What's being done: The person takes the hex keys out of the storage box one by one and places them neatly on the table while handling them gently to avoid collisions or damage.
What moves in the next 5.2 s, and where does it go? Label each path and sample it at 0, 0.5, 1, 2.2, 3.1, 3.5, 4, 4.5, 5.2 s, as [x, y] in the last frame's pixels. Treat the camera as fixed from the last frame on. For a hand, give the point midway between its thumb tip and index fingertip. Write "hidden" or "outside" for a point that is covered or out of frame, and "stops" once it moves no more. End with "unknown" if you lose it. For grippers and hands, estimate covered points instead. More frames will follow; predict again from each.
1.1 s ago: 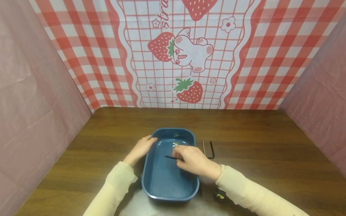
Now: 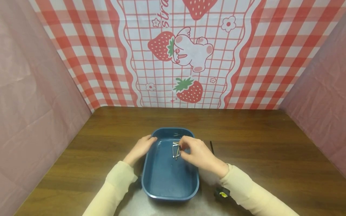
black hex key: [180, 148] [185, 143] [190, 140] [209, 128] [221, 131] [222, 135] [222, 142] [222, 147] [222, 149]
right hand: [183, 150] [187, 145] [193, 141] [211, 128] [223, 128] [225, 132] [224, 139] [225, 144] [224, 147]

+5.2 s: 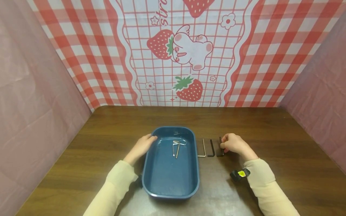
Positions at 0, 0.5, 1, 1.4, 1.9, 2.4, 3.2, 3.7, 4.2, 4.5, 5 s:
right hand: [225, 145] [224, 145] [223, 145] [222, 144] [223, 144] [222, 142] [219, 131] [205, 129] [193, 134] [189, 136] [186, 139]

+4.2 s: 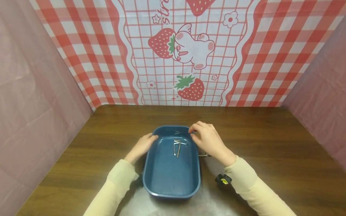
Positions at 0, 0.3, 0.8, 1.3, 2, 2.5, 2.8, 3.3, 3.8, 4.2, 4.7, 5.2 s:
right hand: [194, 133] [190, 135] [188, 139] [185, 146] [181, 154] [182, 155] [182, 156] [184, 158] [182, 158] [177, 154] [176, 149] [176, 147]

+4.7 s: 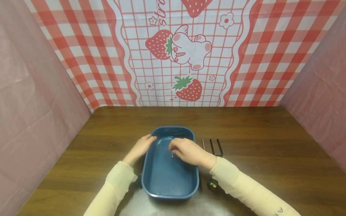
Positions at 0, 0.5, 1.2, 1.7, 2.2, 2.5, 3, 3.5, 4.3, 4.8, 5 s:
gold hex key: hidden hidden [178, 147] [179, 144] [183, 144] [188, 139] [196, 135] [209, 135] [223, 141] [227, 144] [229, 146]
right hand: [174, 150] [174, 147] [178, 142] [181, 138] [186, 133] [191, 129] [199, 124] [211, 123] [223, 129] [227, 132] [228, 134]

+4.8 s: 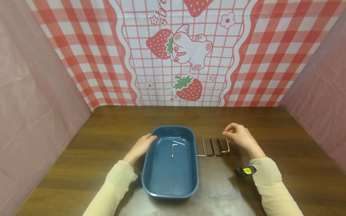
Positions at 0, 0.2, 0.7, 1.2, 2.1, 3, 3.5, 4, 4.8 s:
right hand: [227, 132] [228, 134] [229, 136] [228, 137] [227, 138] [228, 139] [229, 136] [223, 129] [194, 130]

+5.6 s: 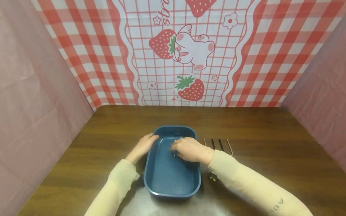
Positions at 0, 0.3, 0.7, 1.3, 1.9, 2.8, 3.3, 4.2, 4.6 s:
small silver hex key: [174, 153] [174, 153] [176, 155] [174, 155] [171, 152] [173, 145] [176, 140] [194, 132] [209, 132]
right hand: [177, 151] [176, 152] [177, 153] [175, 153] [174, 151] [177, 147] [180, 142] [196, 132] [210, 128]

